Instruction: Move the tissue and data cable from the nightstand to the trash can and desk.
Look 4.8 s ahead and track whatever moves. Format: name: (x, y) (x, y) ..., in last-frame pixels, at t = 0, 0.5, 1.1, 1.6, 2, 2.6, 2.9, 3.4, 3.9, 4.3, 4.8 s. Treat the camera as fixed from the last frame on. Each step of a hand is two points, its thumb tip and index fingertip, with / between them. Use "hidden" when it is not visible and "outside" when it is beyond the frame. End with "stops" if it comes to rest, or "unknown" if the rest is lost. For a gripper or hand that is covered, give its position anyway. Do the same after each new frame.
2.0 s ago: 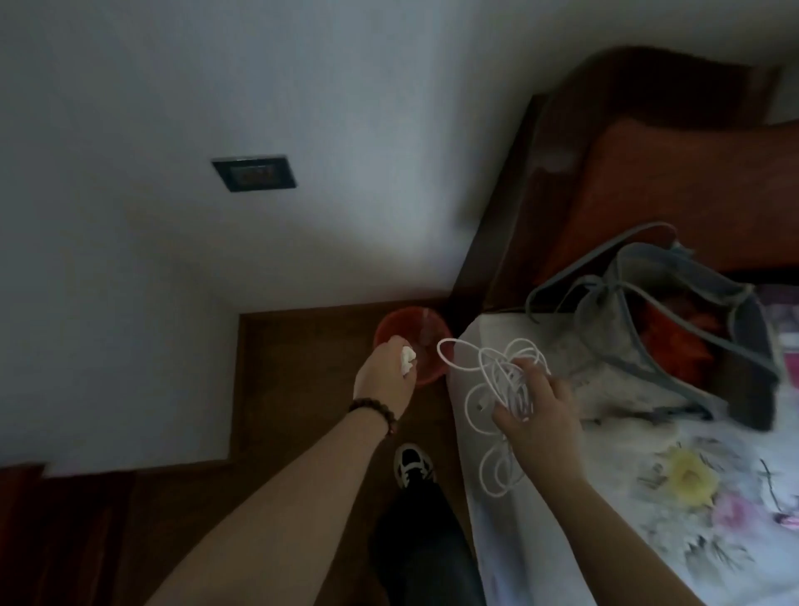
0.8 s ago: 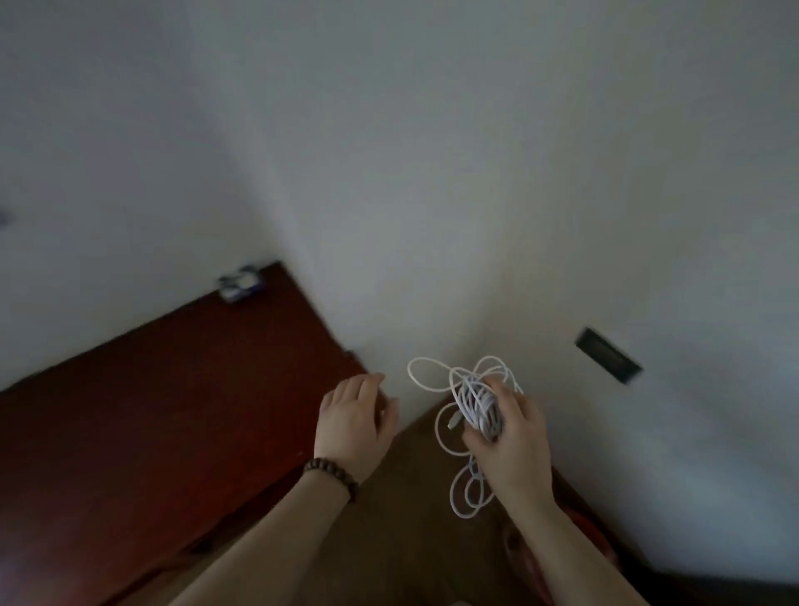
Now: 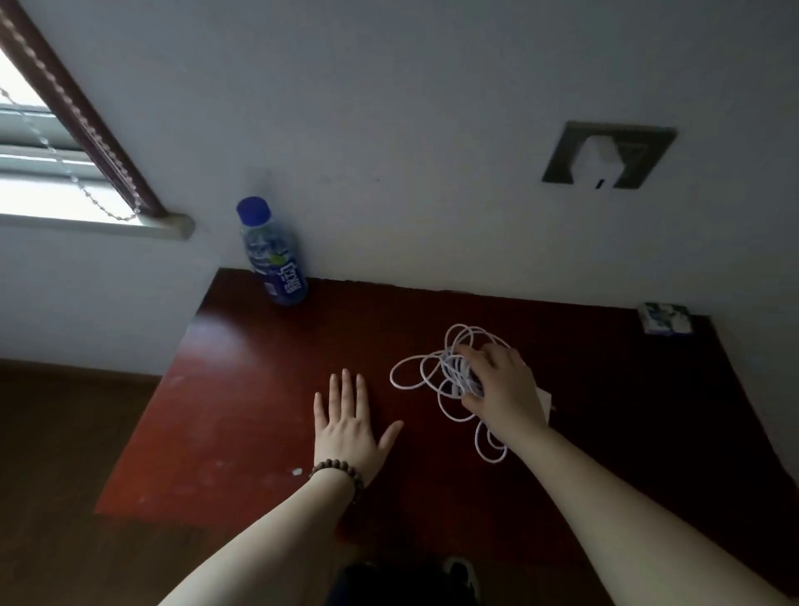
white data cable with adapter: (457, 374) (423, 352) (403, 318) (394, 312) (367, 308) (383, 309) (383, 309) hidden hidden hidden hidden
left hand: (398, 416)/(354, 373) (399, 415)/(356, 374) (399, 419)/(357, 381) (398, 418)/(357, 381) (398, 417)/(357, 381) (307, 401)/(267, 375) (69, 503)/outside outside outside unknown
right hand: (462, 392)/(458, 346) (431, 378)/(420, 318) (377, 356)/(382, 318) (404, 340)/(420, 294) (377, 326)/(387, 291) (311, 365)/(313, 326) (105, 446)/(107, 396) outside outside outside unknown

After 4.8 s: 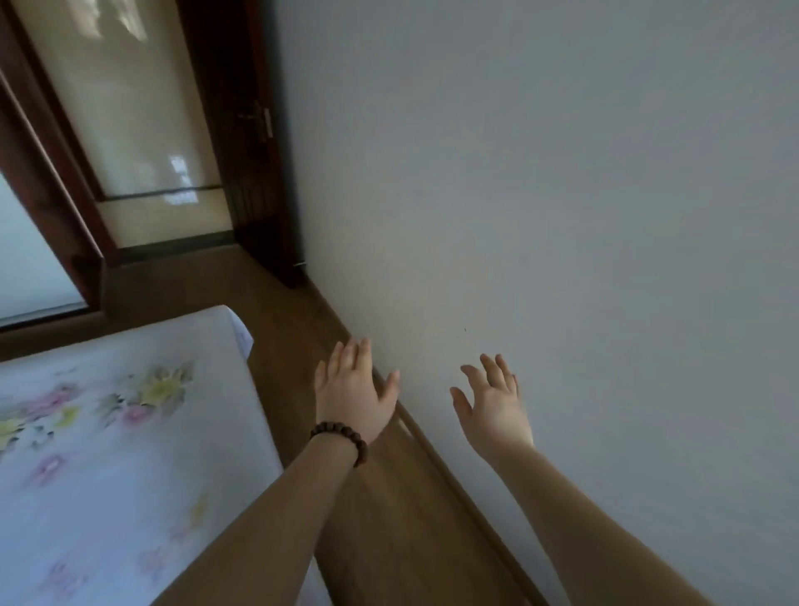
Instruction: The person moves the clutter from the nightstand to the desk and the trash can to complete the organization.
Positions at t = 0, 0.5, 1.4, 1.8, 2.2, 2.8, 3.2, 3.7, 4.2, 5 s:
left hand: (393, 368)/(364, 335) (304, 262)/(277, 247) (214, 175)/(192, 171) (133, 148)/(107, 146) (54, 150)/(21, 149) outside outside outside outside outside
right hand: (454, 383)/(464, 361) (354, 264)/(359, 253) (245, 173)/(245, 169) (164, 149)/(164, 147) (83, 148)/(77, 146) outside outside outside outside outside

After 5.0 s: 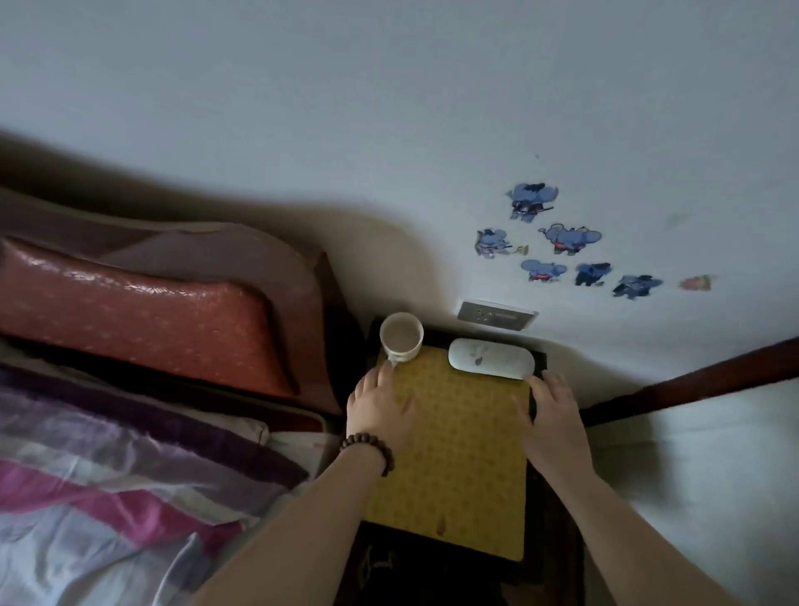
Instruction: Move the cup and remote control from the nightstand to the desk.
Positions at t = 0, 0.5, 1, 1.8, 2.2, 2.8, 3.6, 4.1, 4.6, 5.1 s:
white cup with handle: (401, 336) (401, 337) (393, 345) outside hidden hidden hidden hidden hidden hidden
pale oblong case (remote control): (491, 359) (487, 356) (478, 362) (189, 558) outside hidden hidden hidden hidden hidden
left hand: (415, 392)/(386, 357) (416, 355)/(402, 364) (400, 360)/(390, 375) outside unknown
right hand: (516, 397)/(526, 373) (490, 372)/(500, 348) (469, 374)/(481, 338) outside/(173, 524) unknown

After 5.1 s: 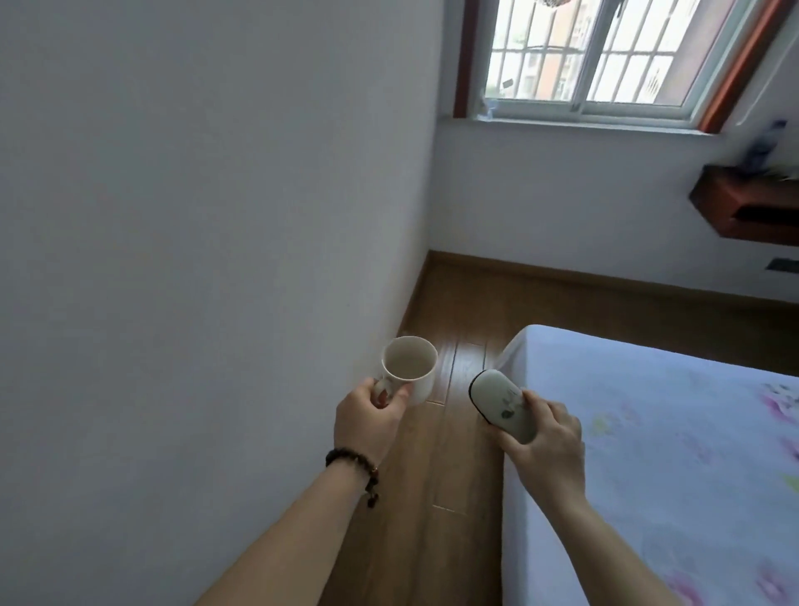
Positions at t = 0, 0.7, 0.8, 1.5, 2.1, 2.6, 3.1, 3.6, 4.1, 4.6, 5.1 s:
white cup with handle: (409, 367) (459, 209) (471, 207) (566, 154) (659, 140) (770, 162) outside outside outside outside outside
pale oblong case (remote control): (503, 405) (509, 245) (521, 238) (602, 182) (680, 171) (785, 197) outside outside outside outside outside
left hand: (408, 385)/(381, 409) (457, 216)/(441, 228) (469, 212)/(453, 223) (564, 156)/(546, 165) (654, 140)/(636, 146) (763, 159)/(741, 165) outside outside outside outside outside
right hand: (493, 426)/(524, 389) (499, 251)/(524, 239) (510, 244)/(536, 233) (590, 185)/(614, 181) (664, 172)/(692, 171) (765, 195)/outside outside outside outside outside outside

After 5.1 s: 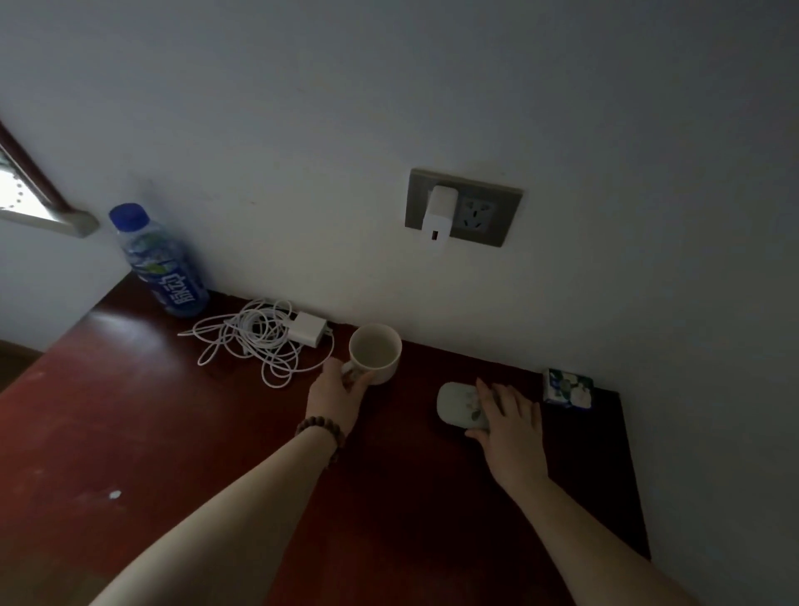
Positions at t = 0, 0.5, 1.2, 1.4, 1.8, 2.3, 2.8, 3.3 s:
white cup with handle: (375, 352) (370, 349) (384, 340) (384, 338) (385, 340) (387, 336) stops
pale oblong case (remote control): (476, 407) (484, 413) (483, 375) stops
left hand: (371, 371)/(351, 378) (413, 379)/(333, 340) (405, 363)/(353, 316) (406, 363)/(352, 317) (408, 360)/(338, 311) (404, 352)/(350, 314) (407, 363)/(363, 323) (397, 346)/(353, 303)
right hand: (467, 423)/(482, 375) (450, 436)/(471, 391) (442, 391)/(470, 359) (446, 386)/(475, 353) (451, 370)/(518, 356) (448, 367)/(510, 354) (438, 376)/(488, 354) (454, 377)/(499, 350)

